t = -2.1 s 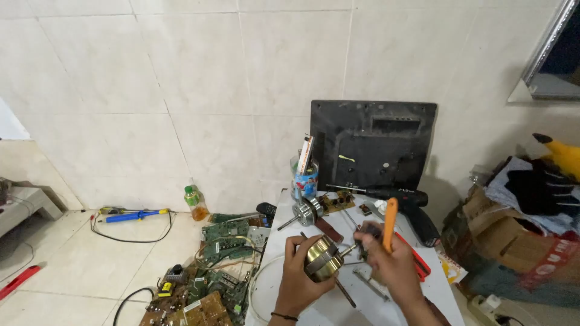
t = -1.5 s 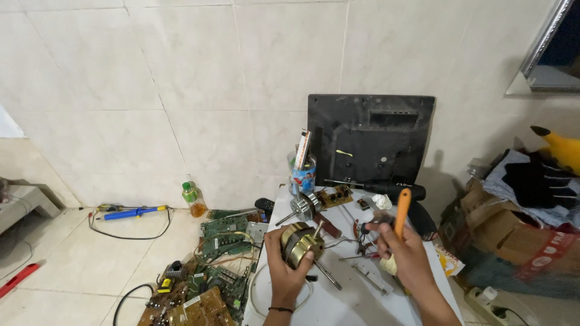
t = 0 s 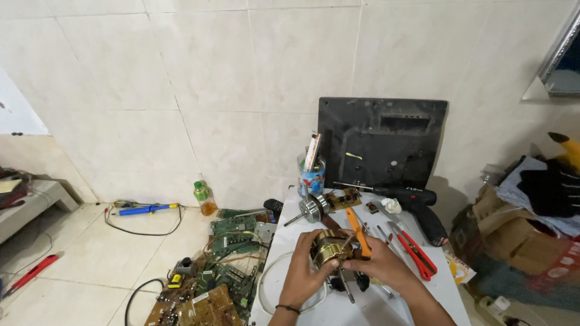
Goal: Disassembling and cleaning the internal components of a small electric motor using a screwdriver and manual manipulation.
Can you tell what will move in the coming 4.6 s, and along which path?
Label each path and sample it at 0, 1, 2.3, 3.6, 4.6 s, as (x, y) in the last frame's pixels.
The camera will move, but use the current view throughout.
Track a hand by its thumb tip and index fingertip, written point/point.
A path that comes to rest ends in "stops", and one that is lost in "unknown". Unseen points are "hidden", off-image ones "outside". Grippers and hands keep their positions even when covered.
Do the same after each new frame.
brass electric motor: (331, 250) (335, 254) (336, 252) (348, 251) (348, 251)
orange-handled paintbrush: (361, 237) (414, 231) (382, 219) (379, 221) (381, 227)
left hand: (340, 260)/(322, 232) (340, 265)/(327, 236) (342, 265)/(331, 234) (356, 227)/(357, 223) (343, 224)/(345, 239)
right hand: (344, 268)/(341, 234) (399, 226)/(392, 225) (364, 226)/(362, 223) stops

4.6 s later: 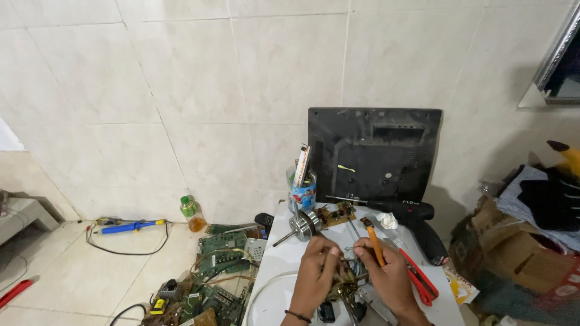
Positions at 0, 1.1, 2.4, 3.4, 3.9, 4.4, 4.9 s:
orange-handled paintbrush: (378, 251) (424, 243) (373, 272) (360, 262) stops
left hand: (336, 250)/(339, 267) (336, 238)/(335, 230) (340, 257)/(337, 257) (340, 259)/(336, 256) (342, 259)/(339, 256) (341, 258)/(339, 259) (346, 270)/(342, 262)
right hand: (358, 251)/(355, 250) (406, 236)/(402, 231) (359, 286)/(360, 284) (350, 274)/(356, 272) (350, 273)/(361, 274) (351, 273)/(363, 276) (354, 273)/(356, 271)

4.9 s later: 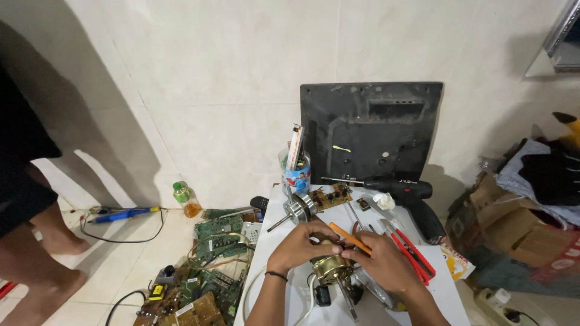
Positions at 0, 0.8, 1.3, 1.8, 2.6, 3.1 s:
orange-handled paintbrush: (355, 242) (357, 243) (357, 242) (357, 243) (364, 240) (359, 224)
right hand: (346, 254)/(348, 251) (347, 256)/(346, 248) (346, 257)/(345, 251) (345, 256)/(346, 252) (352, 252)/(350, 248) (365, 230)/(364, 229)

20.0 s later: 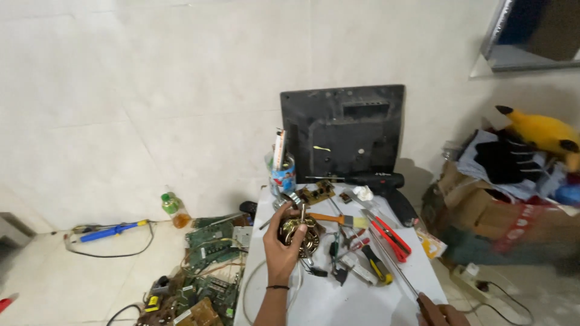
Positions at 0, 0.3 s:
left hand: (305, 228)/(291, 203) (292, 224)/(283, 203)
right hand: (420, 318)/(420, 297) (405, 294)/(408, 271)

